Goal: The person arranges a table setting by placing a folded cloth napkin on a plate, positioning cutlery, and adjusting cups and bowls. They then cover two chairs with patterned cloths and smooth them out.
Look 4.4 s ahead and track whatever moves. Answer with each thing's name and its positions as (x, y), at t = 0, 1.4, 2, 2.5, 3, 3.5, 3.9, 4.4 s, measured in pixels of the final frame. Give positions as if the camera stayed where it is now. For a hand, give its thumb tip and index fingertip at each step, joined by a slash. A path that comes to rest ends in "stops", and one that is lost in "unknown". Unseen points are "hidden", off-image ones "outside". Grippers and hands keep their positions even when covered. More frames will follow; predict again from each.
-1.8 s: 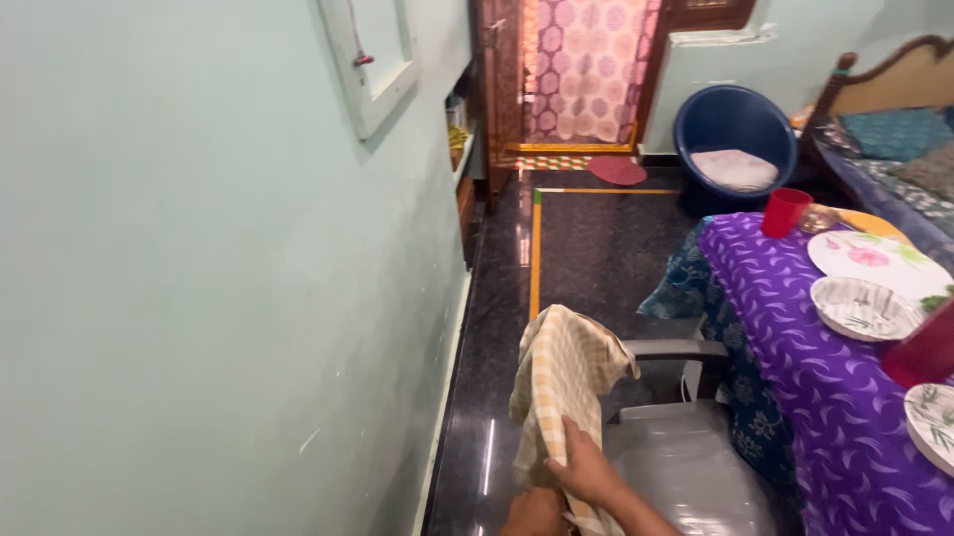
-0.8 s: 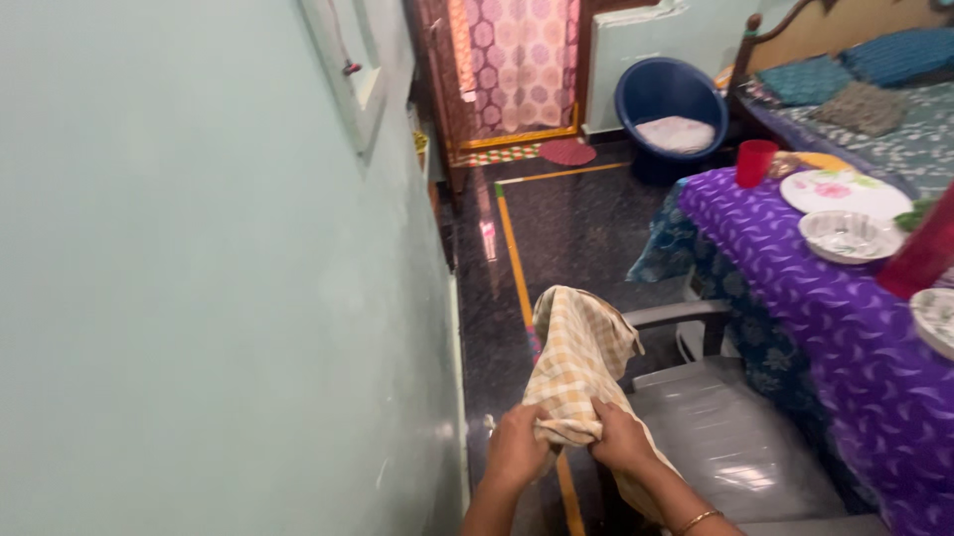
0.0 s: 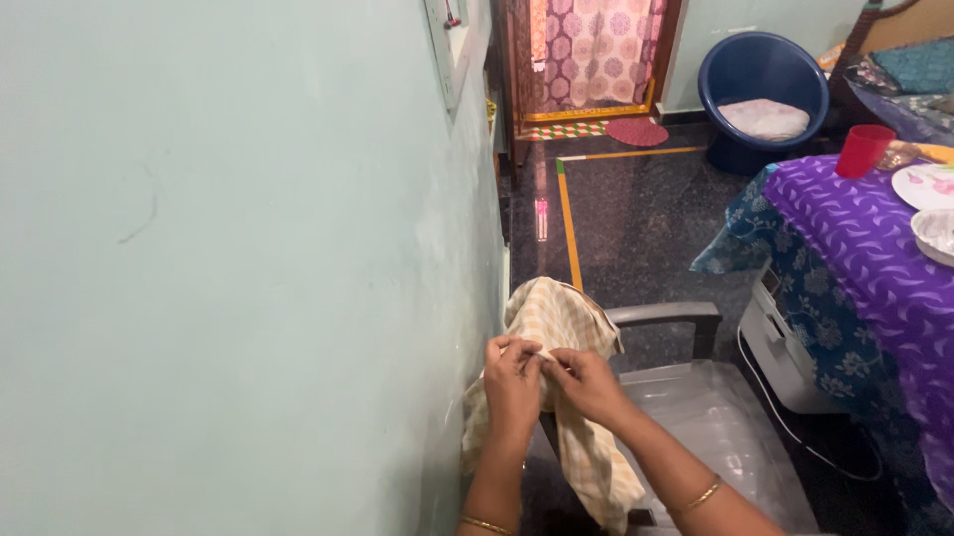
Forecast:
beige checked cloth: (563, 350) (670, 340) (700, 311) (692, 305) (653, 385) (648, 369) (677, 362) (643, 378)
left hand: (535, 355)/(537, 348) (530, 264)/(515, 274) (518, 217)/(507, 229) (514, 266)/(506, 269) (493, 361)/(485, 356) (477, 355)/(433, 334) (558, 351)/(550, 335) (522, 328)/(492, 311)
right hand: (545, 365)/(543, 361) (793, 240)/(807, 222) (888, 233)/(868, 233) (877, 353)/(884, 337) (712, 409)/(699, 374) (559, 452)/(527, 433) (600, 384)/(586, 380) (658, 389)/(656, 384)

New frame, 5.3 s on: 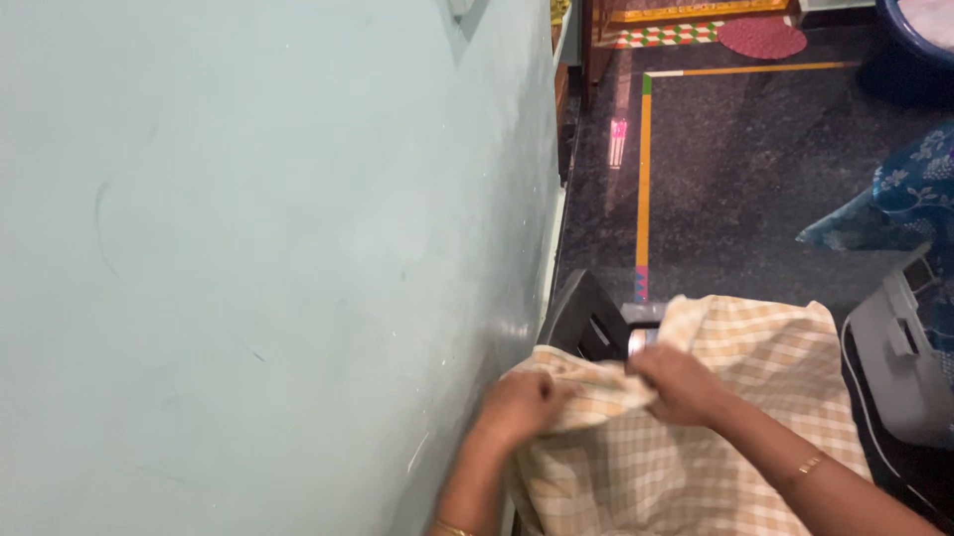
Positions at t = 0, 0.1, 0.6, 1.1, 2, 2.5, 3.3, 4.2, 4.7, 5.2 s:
beige checked cloth: (686, 439) (691, 456) (670, 445) (670, 445) (624, 406) (614, 400) (614, 390) (613, 386) (616, 397) (649, 441)
left hand: (575, 398)/(548, 396) (554, 366)/(526, 344) (531, 355)/(520, 349) (600, 335)/(589, 299) (741, 484)/(731, 425) (740, 467)/(722, 414) (746, 459)/(730, 407) (752, 467)/(728, 411) (764, 463)/(744, 415) (753, 497)/(729, 431)
right hand: (642, 400)/(631, 376) (637, 444)/(649, 418) (615, 382)/(611, 366) (642, 334)/(642, 315) outside/(848, 510) outside/(897, 533) (797, 402)/(805, 381) (800, 383)/(809, 357) (876, 535)/outside (851, 535)/(861, 518)

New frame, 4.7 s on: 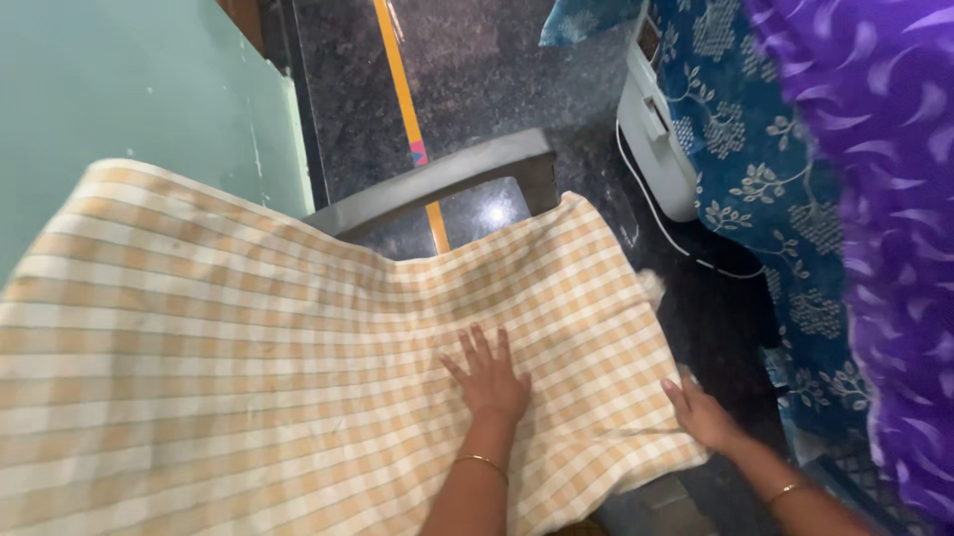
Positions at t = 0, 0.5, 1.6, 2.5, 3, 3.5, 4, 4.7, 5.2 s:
beige checked cloth: (358, 372) (363, 440) (362, 524) outside (471, 485) (475, 428) (474, 388) (460, 425) (479, 338)
grey plastic armchair: (447, 335) (447, 335) (500, 390) (543, 341) (544, 331) stops
left hand: (530, 376)/(500, 326) (460, 507)/(406, 432) outside outside outside outside outside outside (472, 401)/(446, 332)
right hand: (662, 380)/(673, 368) (619, 427)/(630, 395) outside outside/(645, 485) outside outside outside (467, 444)/(492, 389) (451, 411)/(462, 377)

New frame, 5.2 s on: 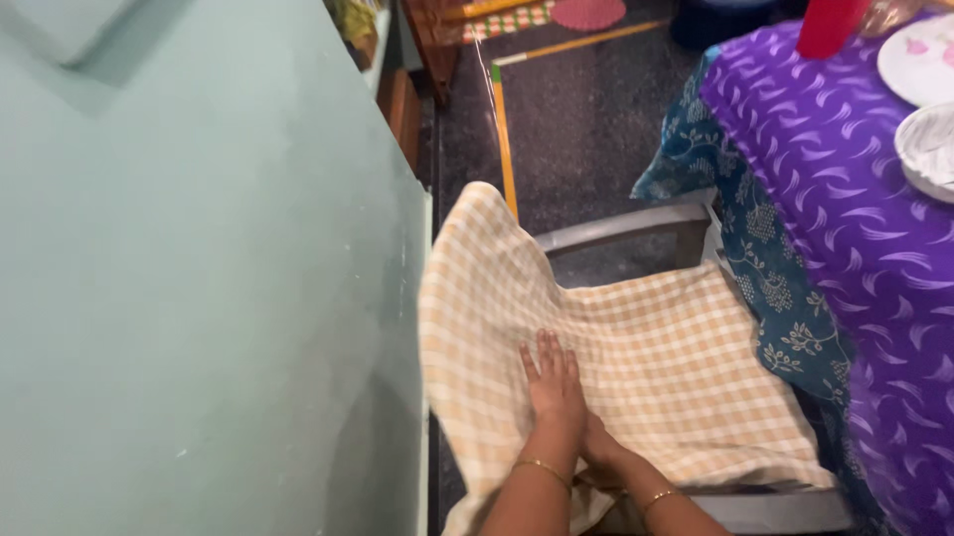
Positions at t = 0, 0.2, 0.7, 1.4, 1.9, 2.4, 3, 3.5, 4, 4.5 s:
beige checked cloth: (581, 365) (569, 365) (526, 374) (534, 378) (550, 373) (593, 372) (521, 343) stops
left hand: (581, 394)/(568, 343) (572, 398)/(550, 358) (545, 404)/(542, 358) (566, 470)/(575, 437) (577, 403)/(553, 345) (474, 353)/(431, 333) (669, 478)/(578, 403) outside outside outside
right hand: (554, 415)/(561, 398) (554, 421)/(557, 391) (563, 391)/(559, 365) (699, 460)/(671, 386) (644, 415)/(649, 354) (484, 359)/(490, 334) (730, 481)/(734, 404) outside unknown

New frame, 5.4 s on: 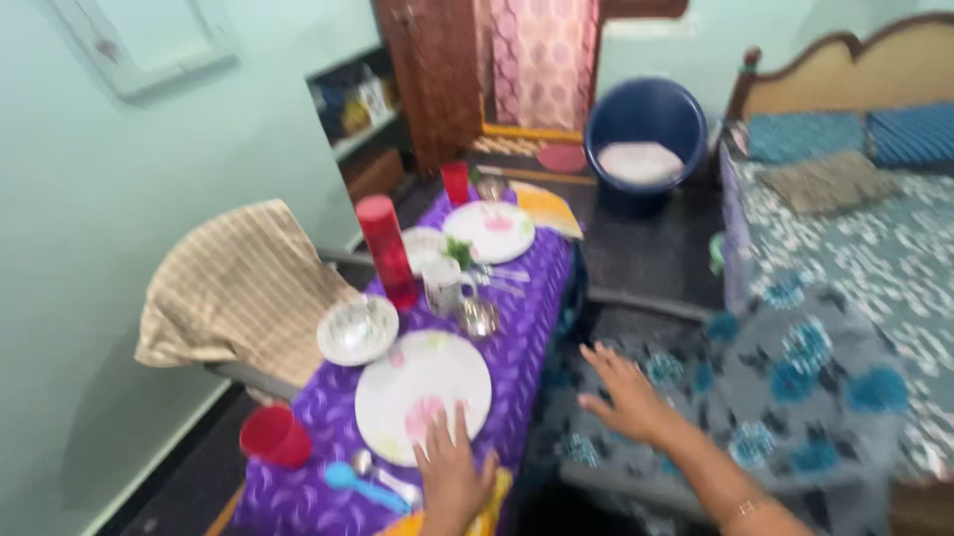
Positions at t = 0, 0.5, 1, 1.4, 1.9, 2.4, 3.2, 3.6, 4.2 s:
left hand: (496, 455)/(455, 398) (532, 361)/(493, 325) (486, 311)/(445, 289) (465, 292)/(418, 269) (460, 298)/(426, 275) (460, 293)/(419, 275) (456, 300)/(411, 274) (456, 287)/(416, 268) (528, 325)/(505, 297)
right hand: (582, 408)/(582, 351) (567, 304)/(566, 267) (500, 278)/(497, 246) (471, 275)/(454, 236) (467, 276)/(456, 240) (464, 273)/(455, 238) (469, 282)/(478, 227) (493, 274)/(502, 221) (525, 302)/(532, 254)

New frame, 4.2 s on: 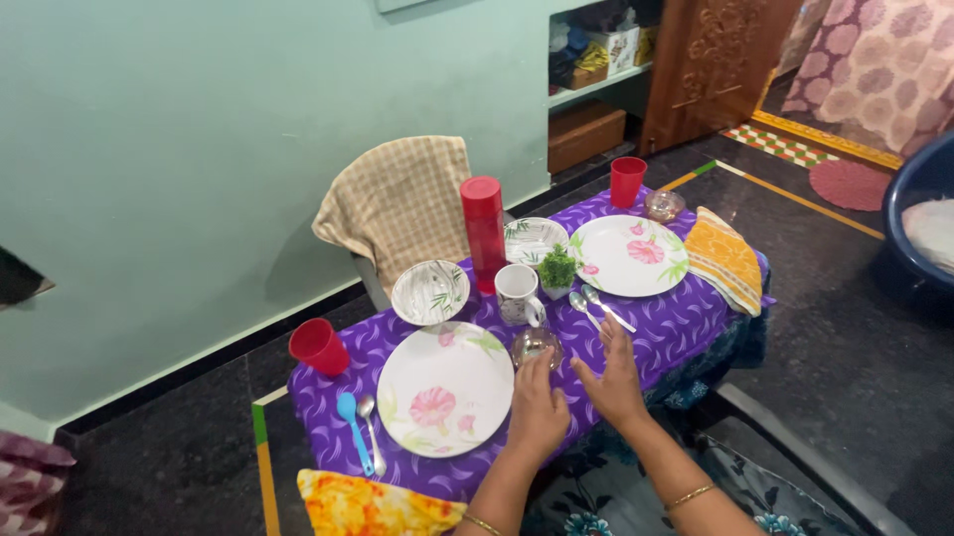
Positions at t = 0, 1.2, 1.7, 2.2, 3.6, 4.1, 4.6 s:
chair with blue floral cover: (730, 484) (730, 484) (730, 484) outside (684, 514) (684, 514) hidden
left hand: (558, 391)/(548, 348) outside outside outside outside outside/(324, 503) (367, 423)/(338, 385)
right hand: (574, 362)/(611, 314) outside/(700, 533) outside outside outside/(674, 502) (452, 479)/(449, 429) (365, 408)/(361, 381)

